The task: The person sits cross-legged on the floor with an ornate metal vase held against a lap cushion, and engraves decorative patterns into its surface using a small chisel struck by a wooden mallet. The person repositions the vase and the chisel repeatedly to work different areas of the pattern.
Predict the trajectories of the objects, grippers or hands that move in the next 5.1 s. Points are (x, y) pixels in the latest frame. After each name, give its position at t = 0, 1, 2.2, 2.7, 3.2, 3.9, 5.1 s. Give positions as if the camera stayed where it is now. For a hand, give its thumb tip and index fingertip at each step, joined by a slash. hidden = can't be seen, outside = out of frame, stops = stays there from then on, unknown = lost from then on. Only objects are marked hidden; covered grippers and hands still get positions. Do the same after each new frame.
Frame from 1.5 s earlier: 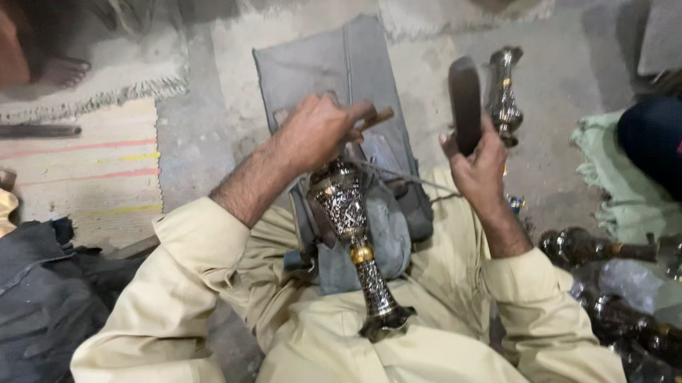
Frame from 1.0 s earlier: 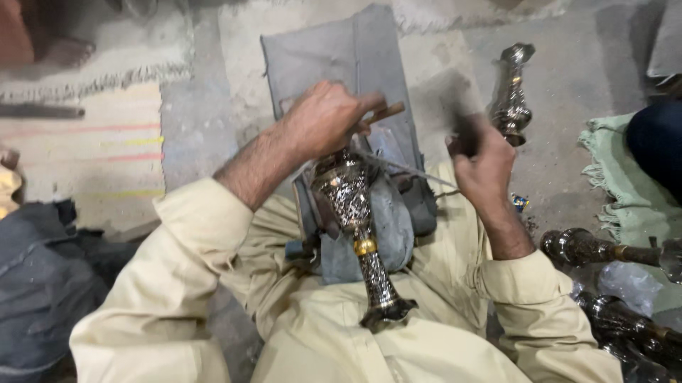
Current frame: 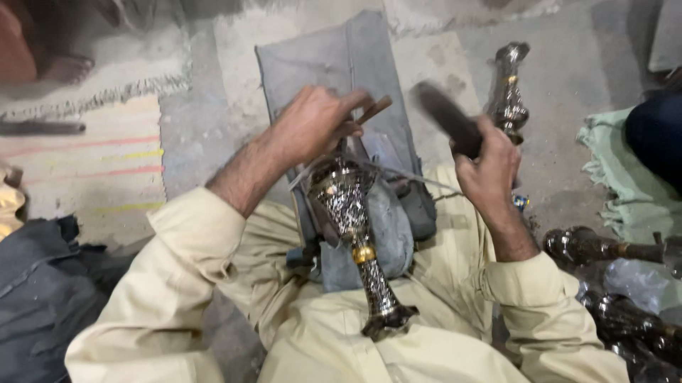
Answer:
ornate engraved metal vase: (355, 229) (353, 229) (364, 172) (404, 135) (393, 163) (394, 235) (345, 177)
small chisel with red band: (369, 113) (278, 129) (323, 228) (300, 149) (335, 141) (323, 149) (317, 190)
dark wooden mallet stick: (453, 122) (494, 164) hidden hidden hidden hidden hidden
grey-green padding rag: (384, 240) (384, 240) (384, 240) (342, 209) (343, 223) (369, 169) (369, 169)
grey holding cord: (391, 172) (391, 172) (391, 172) (391, 172) (391, 172) (391, 172) (381, 182)
left hand: (363, 132)/(367, 109) (288, 141)/(277, 114) (346, 230)/(332, 205) (304, 157)/(301, 145) (343, 169)/(334, 143) (343, 164)/(326, 147) (356, 238)/(330, 180)
right hand: (462, 149)/(465, 126) (468, 167)/(482, 157) (359, 195)/(365, 158) (414, 78)/(392, 90) (390, 115)/(380, 128) (365, 203)/(378, 211) (379, 231)/(384, 161)

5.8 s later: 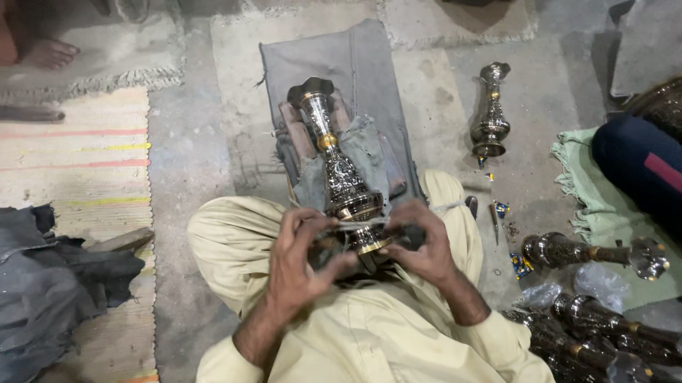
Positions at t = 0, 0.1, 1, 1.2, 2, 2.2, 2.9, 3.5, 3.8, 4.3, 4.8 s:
ornate engraved metal vase: (339, 170) (339, 170) (327, 136) stops
small chisel with red band: hidden hidden (296, 228) (296, 217) (295, 171) (302, 167) (319, 162) (328, 161) (329, 161) (327, 168) (334, 165)
dark wooden mallet stick: hidden hidden hidden hidden hidden hidden (505, 207) (442, 139) (421, 138) (456, 103) (447, 99)
grey holding cord: (368, 222) (370, 229) (370, 203) (366, 203) (382, 200) stops
left hand: (352, 263)/(328, 224) (365, 286)/(331, 232) (332, 245)/(308, 202) (305, 213)/(296, 191) (301, 175)/(295, 156) (307, 169)/(303, 153) (335, 172)/(330, 143) (333, 175)/(329, 150) (333, 174)/(330, 149) (337, 174)/(330, 153) (336, 177)/(332, 156)
right hand: (385, 250)/(390, 228) (392, 246)/(394, 234) (382, 222)/(382, 214) (375, 224)/(382, 213) (468, 233)/(482, 220) (451, 248)/(468, 237) (490, 203)/(489, 203) (444, 173)/(443, 151) (433, 153)/(439, 131) (457, 107)/(443, 90) (457, 98)/(445, 79)

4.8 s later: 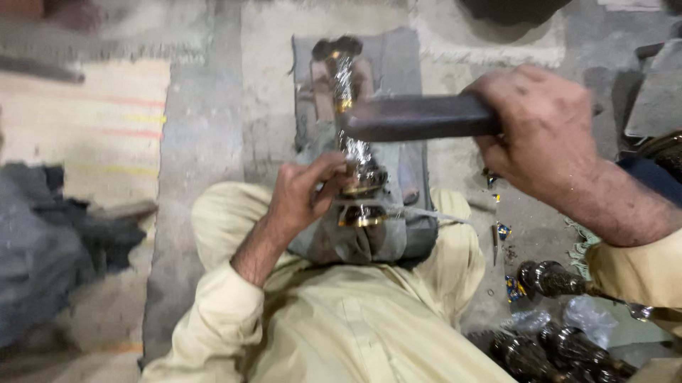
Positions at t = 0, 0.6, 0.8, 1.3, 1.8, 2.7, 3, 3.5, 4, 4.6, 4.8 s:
small chisel with red band: (346, 165) (344, 171) (342, 172) (344, 161) (348, 166) (349, 170) (355, 169) (359, 168) (356, 157) (368, 164) (368, 164)
dark wooden mallet stick: (469, 116) (482, 119) (479, 121) (472, 115) (467, 131) (489, 134) (484, 135) (484, 129) (504, 133) (477, 146) (479, 141)
left hand: (346, 177)/(346, 156) (340, 177)/(346, 157) (341, 177)/(347, 160) (342, 172)/(343, 150) (355, 177)/(358, 155) (351, 174)/(351, 158) (350, 177)/(357, 157) (350, 178)/(357, 158) (354, 173)/(359, 148) (363, 180)/(366, 154) (362, 179)/(365, 154)
right hand: (480, 116)/(471, 96) (486, 132)/(471, 106) (487, 134)/(471, 110) (484, 120)/(472, 96) (473, 148)/(466, 118) (494, 144)/(484, 125) (487, 137)/(481, 118) (491, 148)/(496, 121) (502, 153)/(494, 125) (490, 148)/(487, 132) (495, 149)/(492, 129)

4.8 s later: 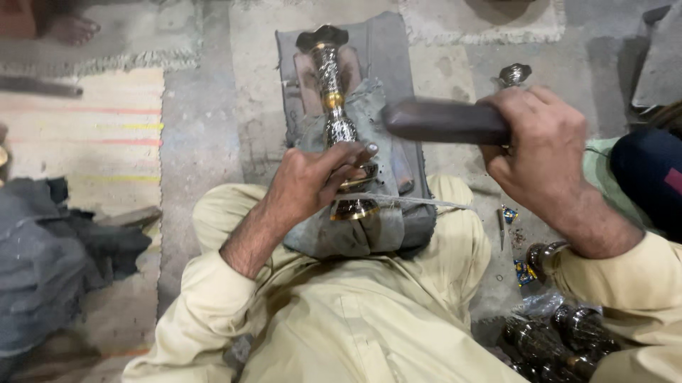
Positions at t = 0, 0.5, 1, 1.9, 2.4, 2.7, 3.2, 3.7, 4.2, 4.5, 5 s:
small chisel with red band: (363, 155) (360, 162) (364, 160) (365, 150) (369, 157) (374, 157) (378, 159) (377, 161) (370, 151) (364, 144) (380, 158)
dark wooden mallet stick: (474, 123) (488, 135) (488, 136) (465, 131) (478, 145) (482, 137) (518, 120) (489, 151) (489, 150) (492, 150) (478, 151)
left hand: (358, 171)/(359, 146) (356, 177)/(360, 148) (354, 177)/(364, 147) (363, 167)/(367, 141) (366, 172)/(371, 146) (365, 174)/(370, 149) (363, 176)/(373, 151) (364, 176)/(373, 150) (364, 168)/(371, 146) (363, 163)/(365, 135) (373, 174)/(375, 149)
right hand: (491, 131)/(486, 110) (498, 140)/(487, 120) (497, 144)/(488, 119) (476, 152)/(479, 129) (490, 155)/(481, 130) (481, 149)/(487, 127) (484, 141)/(497, 133) (497, 163)/(488, 136) (499, 155)/(494, 135) (493, 157)/(487, 132) (488, 162)/(484, 142)

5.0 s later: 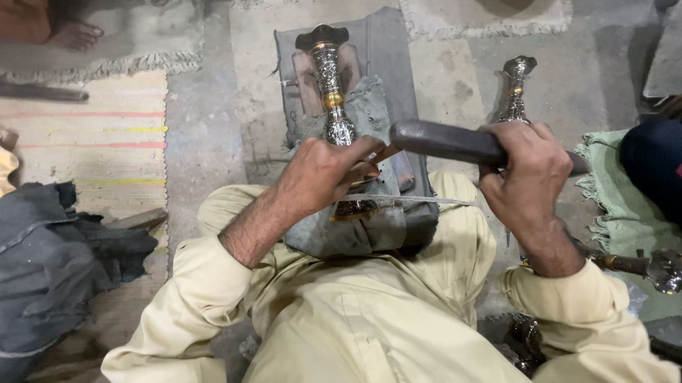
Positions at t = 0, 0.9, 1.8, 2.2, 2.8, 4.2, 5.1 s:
small chisel with red band: (382, 155) (384, 155) (369, 142) (390, 153) (391, 153) (377, 141) (390, 152)
dark wooden mallet stick: (482, 147) (515, 123) (485, 149) (498, 129) (514, 128) (483, 148) (477, 157)
left hand: (376, 172)/(376, 147) (374, 174)/(377, 149) (372, 161)/(374, 131) (378, 173)/(380, 147) (377, 173)/(380, 148) (375, 161)/(376, 129) (381, 172)/(380, 147)
right hand: (492, 157)/(488, 137) (479, 141)/(487, 137) (490, 154)/(484, 136) (465, 149)/(475, 140) (480, 153)/(488, 145) (491, 164)/(489, 137) (487, 167)/(485, 148)

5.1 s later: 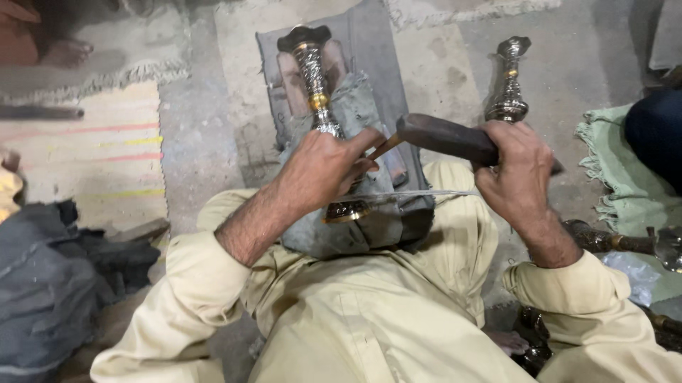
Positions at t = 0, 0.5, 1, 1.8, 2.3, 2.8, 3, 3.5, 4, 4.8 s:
ornate engraved metal vase: (325, 126) (325, 126) (325, 126) (325, 126) (325, 126) (325, 126) (325, 126) (325, 126) (336, 144) (336, 133)
small chisel with red band: (384, 147) (382, 150) (377, 142) (391, 149) (391, 149) (384, 153) (385, 153) (387, 143) (322, 111) (295, 137)
dark wooden mallet stick: (474, 145) (474, 136) (499, 121) (462, 142) (503, 121) (473, 153) (478, 154) (487, 145) (381, 150) (432, 148)
left hand: (376, 167)/(373, 142) (371, 169)/(373, 143) (367, 163)/(367, 140) (380, 168)/(378, 143) (379, 167)/(378, 143) (370, 168)/(375, 143) (374, 169)/(376, 144) (378, 164)/(375, 138) (334, 116)/(323, 101) (311, 150)/(300, 129)
right hand: (485, 154)/(481, 135) (469, 148)/(478, 138) (475, 140)/(484, 126) (475, 159)/(471, 139) (475, 147)/(488, 132) (483, 154)/(478, 143) (484, 160)/(479, 143) (481, 150)/(480, 139) (367, 188)/(368, 148) (404, 169)/(412, 162)

